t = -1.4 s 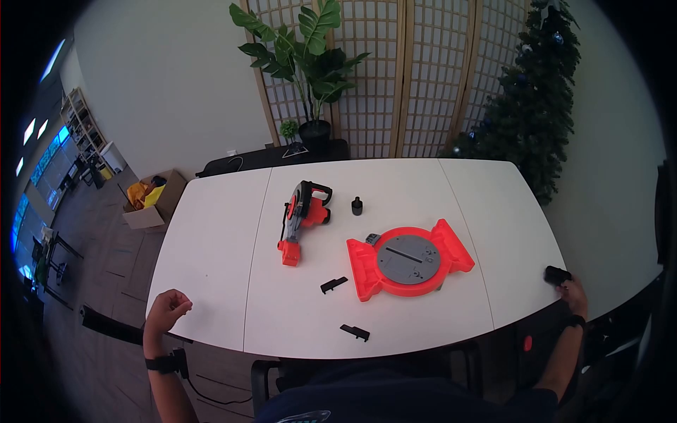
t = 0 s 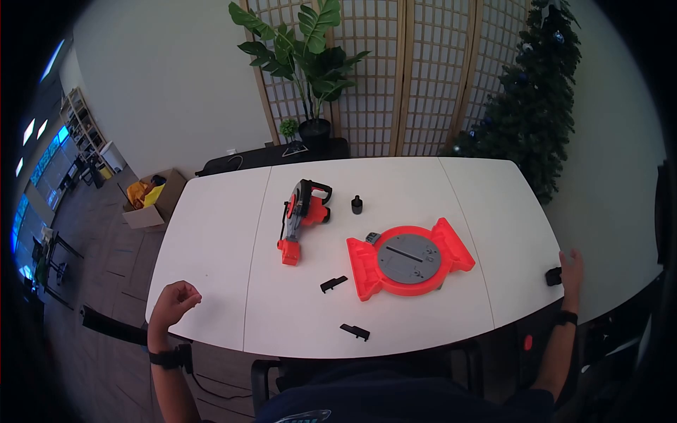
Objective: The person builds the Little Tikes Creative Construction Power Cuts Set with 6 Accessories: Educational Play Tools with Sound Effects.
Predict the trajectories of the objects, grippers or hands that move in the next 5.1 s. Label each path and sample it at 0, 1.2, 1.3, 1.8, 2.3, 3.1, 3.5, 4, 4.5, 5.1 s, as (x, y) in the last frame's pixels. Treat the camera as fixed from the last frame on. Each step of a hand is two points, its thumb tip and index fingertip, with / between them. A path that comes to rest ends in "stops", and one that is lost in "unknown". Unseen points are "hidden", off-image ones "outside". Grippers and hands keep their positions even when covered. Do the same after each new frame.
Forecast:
orange saw base with gray turntable: (409, 259) (409, 257) (408, 256) (394, 232) (368, 255) (380, 242) (414, 228) stops
left hand: (199, 294)/(195, 295) (287, 291)/(282, 284) (287, 291)/(281, 283) (289, 275)/(296, 262) (327, 246)/(317, 207) (332, 240)/(322, 229) (335, 290)/(332, 265) (343, 309)/(347, 295) (347, 324)/(359, 313) (347, 316)/(350, 310)
right hand: (564, 251)/(576, 246) (455, 267)/(448, 254) (456, 266)/(449, 254) (448, 261)/(443, 248) (429, 266)/(421, 263) (429, 219)/(430, 207) (457, 210)/(458, 204) (460, 211)/(458, 210) (447, 225)/(450, 217) (444, 229)/(449, 215)

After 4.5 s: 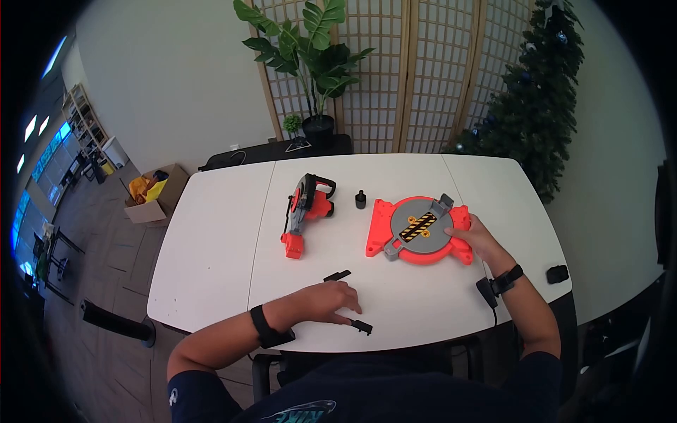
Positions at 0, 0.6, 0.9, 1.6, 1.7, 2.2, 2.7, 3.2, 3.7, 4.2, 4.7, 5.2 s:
orange saw base with gray turntable: (420, 227) (419, 228) (419, 228) (413, 238) (412, 240) (406, 242) (406, 242) (407, 243) (400, 246) (381, 250) (372, 250) (371, 250)
black plastic fence piece: (360, 326) (360, 315) (358, 313) (334, 250) (335, 250) (361, 246) (399, 229) (436, 210) (426, 217) (403, 213) (398, 213) (397, 212)
black plastic fence piece: (337, 276) (337, 276) (337, 276) (337, 276) (337, 276) (337, 276) (337, 276) (333, 266) (330, 243) (338, 235) (333, 231) (329, 230)
left hand: (347, 320)/(360, 309) (348, 312)/(351, 306) (347, 309)/(348, 303) (325, 248)/(320, 250) (325, 246)/(321, 249) (350, 241)/(346, 240) (353, 268)/(346, 249) (332, 272)/(324, 264) (347, 263)/(323, 253) (346, 282)/(332, 226) (335, 281)/(328, 223) (337, 272)/(325, 221)
right hand: (447, 223)/(450, 215) (445, 227)/(450, 213) (444, 228)/(451, 213) (440, 238)/(447, 218) (438, 240)/(446, 219) (403, 249)/(407, 228) (404, 238)/(408, 237) (428, 222)/(444, 213) (422, 230)/(433, 222) (402, 229)/(414, 219) (393, 230)/(407, 219) (393, 229)/(407, 217)

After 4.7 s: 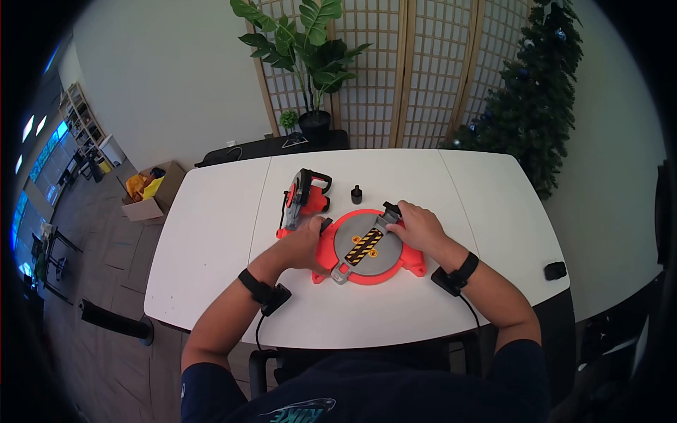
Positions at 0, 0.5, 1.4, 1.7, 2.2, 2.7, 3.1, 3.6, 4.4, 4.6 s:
black plastic fence piece: (392, 208) (392, 207) (387, 208) (386, 208) (386, 209) (385, 207) (383, 207) (375, 205) (368, 205) (368, 205)
black plastic fence piece: (325, 225) (322, 225) (349, 232) (350, 235) (352, 244) stops
left hand: (330, 276)/(323, 218) (332, 268)/(320, 216) (349, 237)/(336, 235) (351, 251)/(338, 216) (323, 278)/(326, 218) (323, 283)/(325, 215) stops
right hand: (388, 225)/(403, 214) (388, 224)/(402, 213) (385, 226)/(396, 209) (386, 225)/(396, 211) (386, 225)/(397, 212) (386, 225)/(395, 212) (383, 222)/(391, 211) (376, 219)/(380, 209) (370, 218)/(371, 208) (370, 218)/(371, 208)

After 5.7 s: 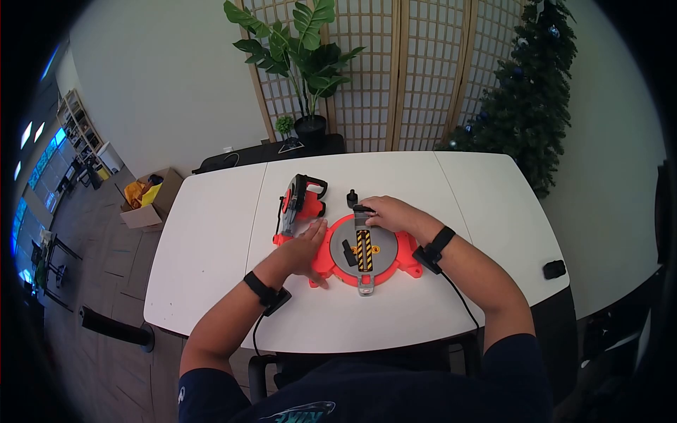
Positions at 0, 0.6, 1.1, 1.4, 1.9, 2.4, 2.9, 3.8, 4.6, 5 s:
black plastic fence piece: (364, 209) (364, 208) (365, 209) (370, 211) (368, 223) (371, 225) (396, 210) (397, 231) (402, 224) (395, 231)
black plastic fence piece: (349, 253) (349, 253) (349, 253) (349, 253) (349, 255) (342, 249) (323, 224) (325, 236) (325, 244) (325, 244)
left hand: (321, 288)/(323, 218) (323, 288)/(323, 218) (323, 287)/(321, 218) (326, 284)/(321, 217) (342, 261)/(352, 245) (341, 253)/(338, 245) (328, 229)/(319, 219) (343, 269)/(332, 226) (343, 257)/(328, 244) (342, 259)/(329, 246)
right hand: (368, 221)/(362, 209) (367, 222)/(360, 207) (367, 225)/(363, 206) (368, 228)/(373, 208) (370, 228)/(374, 225) (372, 227)/(369, 230) (395, 212)/(392, 210) (394, 264)/(398, 233) (407, 221)/(400, 221) (402, 229)/(397, 225)

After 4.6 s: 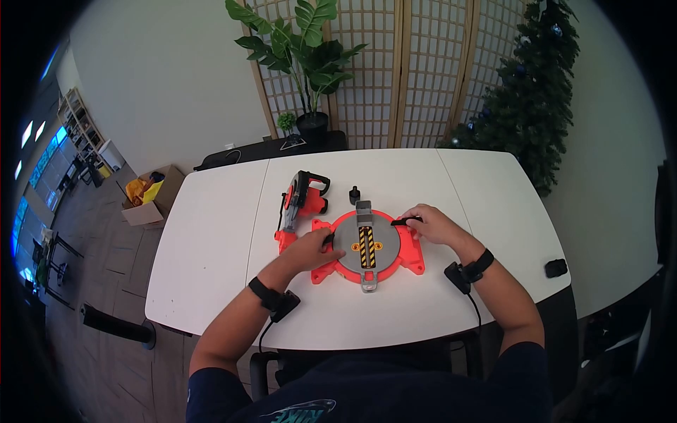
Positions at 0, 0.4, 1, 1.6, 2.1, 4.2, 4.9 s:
black plastic fence piece: (404, 221) (397, 228) (395, 229) (395, 231) (395, 232) hidden (395, 232)
left hand: (345, 253)/(330, 241) (344, 256)/(331, 243) (331, 262)/(331, 240) (330, 262)/(331, 239) (332, 257)/(330, 241) (328, 232)/(327, 229) (328, 231)/(324, 229)
right hand: (410, 218)/(403, 218) (404, 226)/(400, 222) stops

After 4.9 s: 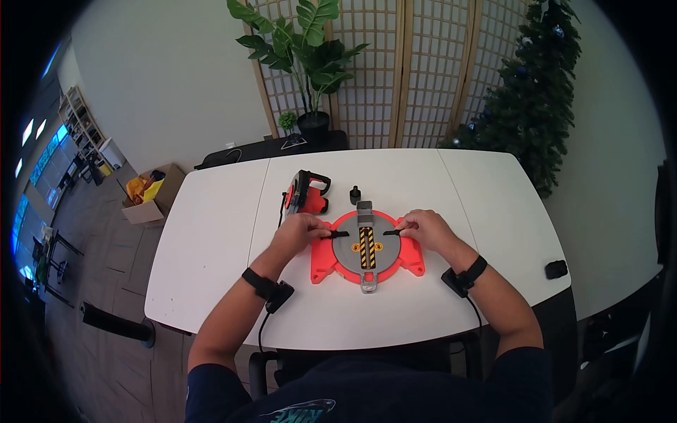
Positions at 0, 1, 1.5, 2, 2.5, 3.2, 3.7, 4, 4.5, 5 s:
orange and black toy saw arm: (303, 202) (303, 202) (303, 202) (303, 202) (303, 202) (301, 203) (299, 203) (302, 195) (331, 206) (354, 211)
left hand: (328, 231)/(324, 229) (329, 235)/(326, 231) (329, 234)/(325, 232) (326, 239)/(325, 230) (297, 187)/(287, 180) (311, 198)/(288, 185) (298, 189)/(285, 181) (299, 183)/(284, 177) (323, 197)/(313, 180) (340, 219)/(341, 194)

